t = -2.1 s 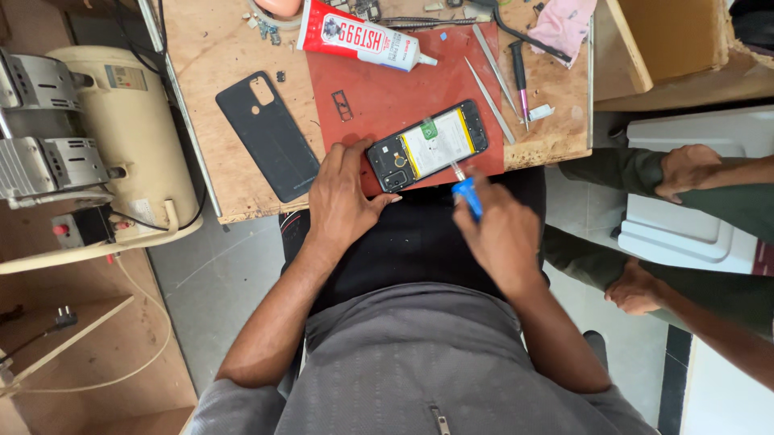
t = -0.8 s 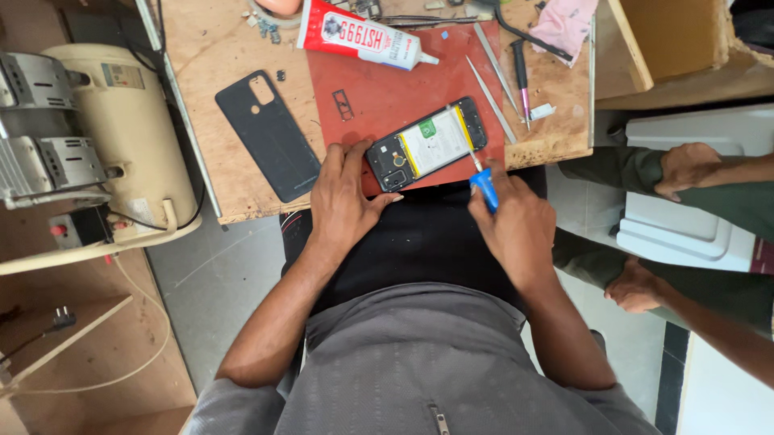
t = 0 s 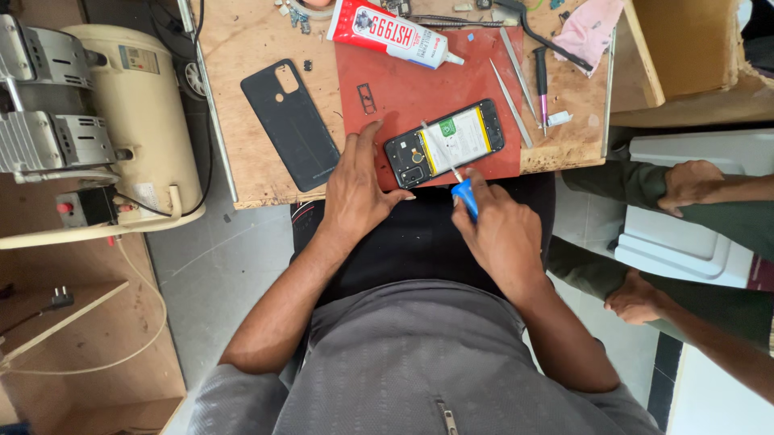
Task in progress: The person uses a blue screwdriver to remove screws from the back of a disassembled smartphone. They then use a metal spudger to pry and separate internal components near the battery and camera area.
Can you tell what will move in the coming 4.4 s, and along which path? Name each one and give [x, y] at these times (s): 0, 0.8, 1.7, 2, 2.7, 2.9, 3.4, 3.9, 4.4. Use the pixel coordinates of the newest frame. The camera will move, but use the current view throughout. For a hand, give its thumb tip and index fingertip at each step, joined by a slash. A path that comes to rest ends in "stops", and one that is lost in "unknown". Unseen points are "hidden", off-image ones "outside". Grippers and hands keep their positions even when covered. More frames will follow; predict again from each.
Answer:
blue-handled screwdriver: [464, 197] [444, 220] [454, 240] [457, 248] [456, 243] [472, 238] [456, 244] stops
left hand: [412, 202]/[378, 122] [413, 198]/[384, 129] stops
right hand: [455, 202]/[468, 171] [439, 227]/[448, 191] [447, 250]/[455, 214] [450, 255]/[459, 221] [452, 251]/[456, 216] [466, 247]/[470, 212] [451, 252]/[454, 218] [452, 251]/[454, 217] [448, 257]/[455, 224]

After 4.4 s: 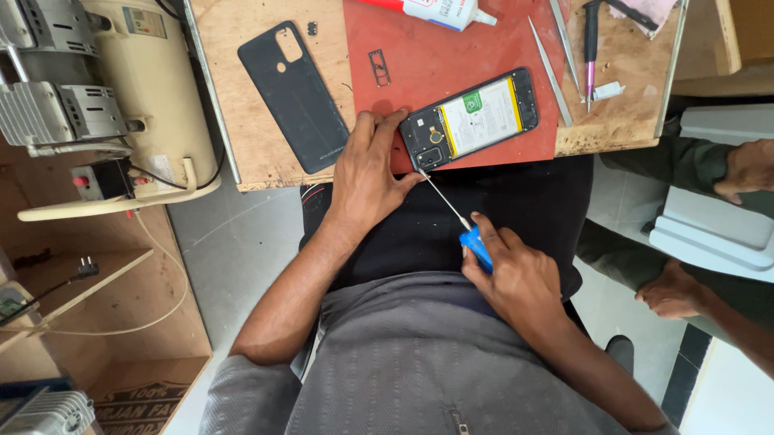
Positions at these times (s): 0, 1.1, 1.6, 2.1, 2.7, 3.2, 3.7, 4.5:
blue-handled screwdriver: [475, 244] [468, 248] [470, 249] [467, 242] [469, 242] [472, 242] [482, 240] [514, 214]
left hand: [422, 180]/[403, 108] [424, 179]/[402, 110] [424, 177]/[403, 108] [424, 178]/[403, 109] [424, 175]/[402, 108] [422, 175]/[402, 108] [423, 175]/[401, 108] [433, 175]/[441, 157]
right hand: [466, 252]/[477, 215] [459, 253]/[472, 218] [462, 254]/[472, 218] [463, 251]/[470, 217] [463, 249]/[470, 214] [465, 253]/[471, 216] [472, 248]/[476, 211] [504, 218]/[516, 186]

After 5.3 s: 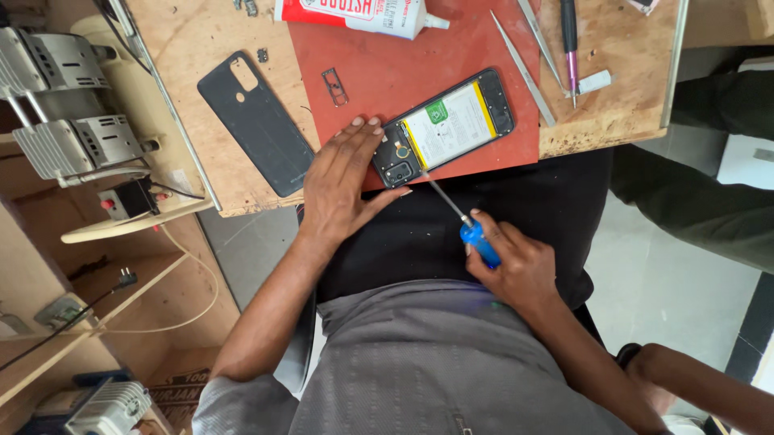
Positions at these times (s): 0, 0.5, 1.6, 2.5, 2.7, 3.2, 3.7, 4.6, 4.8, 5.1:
blue-handled screwdriver: [478, 239] [460, 241] [456, 242] [551, 201] [582, 204] [559, 201] [540, 192] [522, 216] [521, 215] [527, 202]
opened smartphone with exposed battery: [441, 127] [441, 127] [441, 127] [446, 123] [443, 139] [438, 121] [442, 108] stops
left hand: [406, 192]/[378, 126] [398, 194]/[377, 127] [400, 193]/[375, 119] [419, 183]/[373, 116] [419, 196]/[385, 130] [395, 170]/[371, 91] [413, 186]/[402, 113] [409, 185]/[399, 111] [408, 185]/[397, 111] [434, 196]/[427, 121]
right hand: [470, 244]/[474, 210] [456, 246]/[455, 215] [449, 245]/[450, 213] [550, 206]/[562, 166] [581, 207]/[595, 171] [554, 207]/[570, 167] [531, 197]/[547, 164] [513, 220]/[527, 189] [514, 218]/[528, 187] [519, 209]/[534, 176]

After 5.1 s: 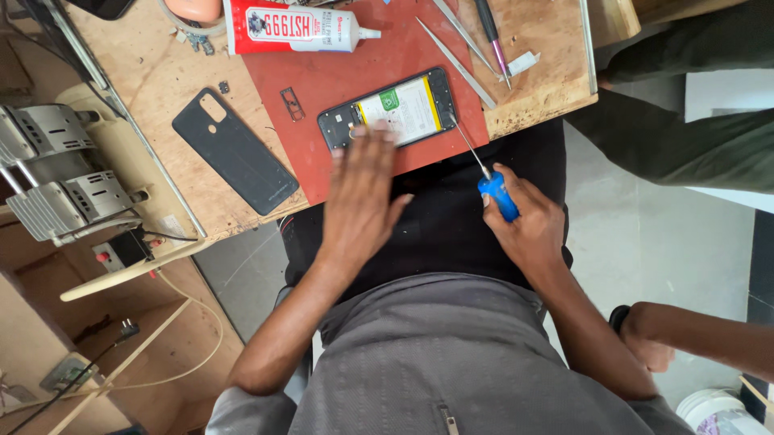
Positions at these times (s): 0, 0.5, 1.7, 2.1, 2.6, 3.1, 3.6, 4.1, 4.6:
blue-handled screwdriver: [496, 192] [499, 187] [502, 184] [502, 186] [520, 181] stops
left hand: [409, 200]/[387, 132] [447, 195]/[444, 127] [445, 182]/[438, 149] [448, 176]/[442, 128] [451, 165]/[444, 99] [460, 144]/[448, 109] [452, 130]/[451, 112] stops
right hand: [490, 199]/[497, 167] [489, 195]/[499, 163] [491, 194]/[501, 159] [489, 196]/[500, 160] [506, 188]/[517, 154] [507, 188]/[516, 153] [504, 192]/[513, 159] [508, 190]/[518, 156] [508, 187]/[519, 155]

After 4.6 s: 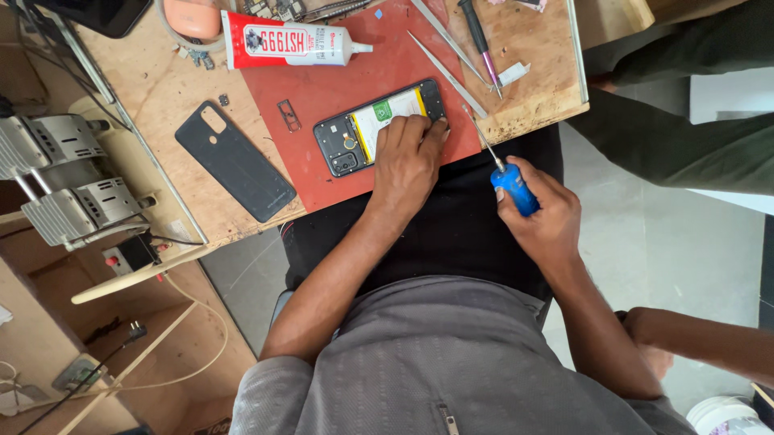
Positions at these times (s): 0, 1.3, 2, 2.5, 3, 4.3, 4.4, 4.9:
blue-handled screwdriver: [513, 185] [548, 54] stops
slim metal tweezers: [449, 76] [455, 81] [520, 134] [486, 206] [567, 177] [483, 171] stops
left hand: [443, 138]/[447, 120] [440, 126]/[439, 117] [460, 126]/[465, 119] [428, 201]/[421, 202] [401, 195]/[394, 198] [436, 190]/[420, 126] stops
right hand: [503, 189]/[512, 157] [472, 107]/[480, 86] [537, 137]/[546, 129] [453, 199]/[447, 206] [537, 151]/[527, 159] [464, 149]/[471, 146] stops

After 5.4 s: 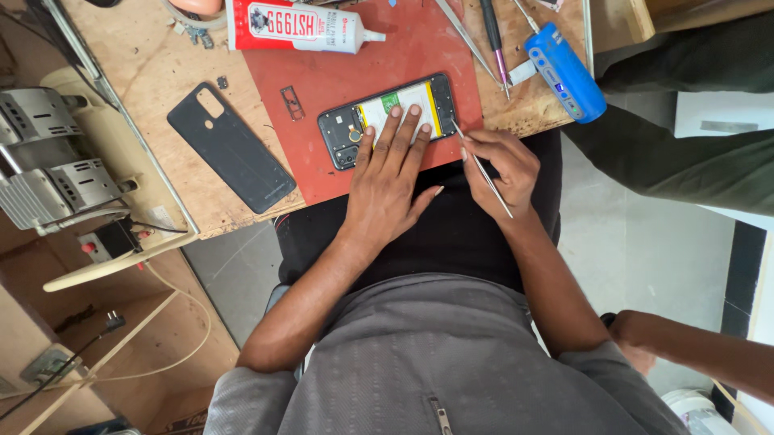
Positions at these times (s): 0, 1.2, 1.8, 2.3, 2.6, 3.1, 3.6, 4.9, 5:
slim metal tweezers: [483, 170] [477, 172] [476, 176] [477, 166] [482, 168] [514, 132] [514, 108] [516, 108] [520, 105]
right hand: [464, 146]/[466, 140] [464, 150]/[467, 142] [461, 150]/[463, 144] [462, 143]/[465, 137] [464, 140]/[465, 136] [472, 113]/[473, 106] [469, 102]/[471, 108] stops

